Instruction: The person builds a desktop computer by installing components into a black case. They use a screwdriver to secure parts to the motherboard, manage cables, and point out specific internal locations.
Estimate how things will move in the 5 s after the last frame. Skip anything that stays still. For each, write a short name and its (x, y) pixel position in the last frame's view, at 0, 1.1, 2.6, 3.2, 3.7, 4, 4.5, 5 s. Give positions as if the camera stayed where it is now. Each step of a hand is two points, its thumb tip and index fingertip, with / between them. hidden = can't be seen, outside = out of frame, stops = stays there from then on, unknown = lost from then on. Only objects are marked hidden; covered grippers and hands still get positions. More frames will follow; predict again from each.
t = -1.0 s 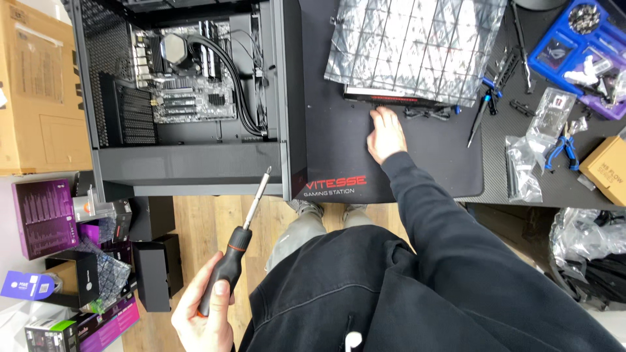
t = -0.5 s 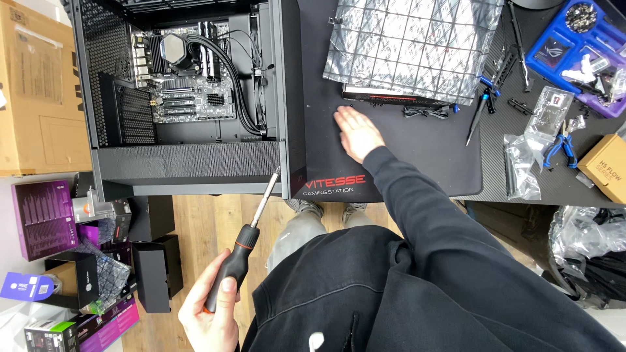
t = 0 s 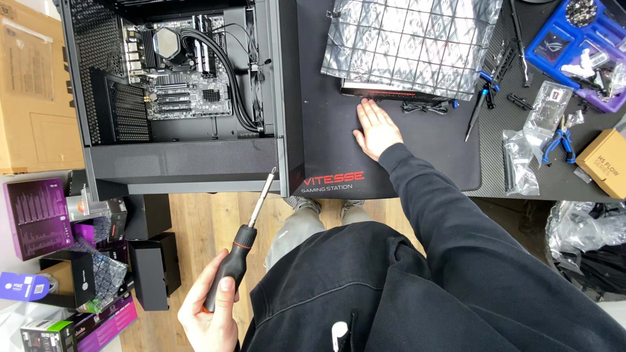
black-handled screwdriver with orange cap: (242, 240) (443, 191) (418, 144) stops
left hand: (229, 277)/(222, 257) (400, 255)/(414, 217) (92, 164)/(79, 145) (163, 29)/(156, 8) (194, 45)/(187, 15) (206, 99)/(212, 80) (160, 131)/(168, 104) (137, 110)/(135, 82)
right hand: (354, 131)/(358, 106) (438, 199)/(427, 181) (310, 118)/(317, 102) (276, 106)/(301, 100) (286, 106)/(308, 99) (292, 108)/(311, 100) (277, 102)/(299, 100) (286, 108)/(304, 108)

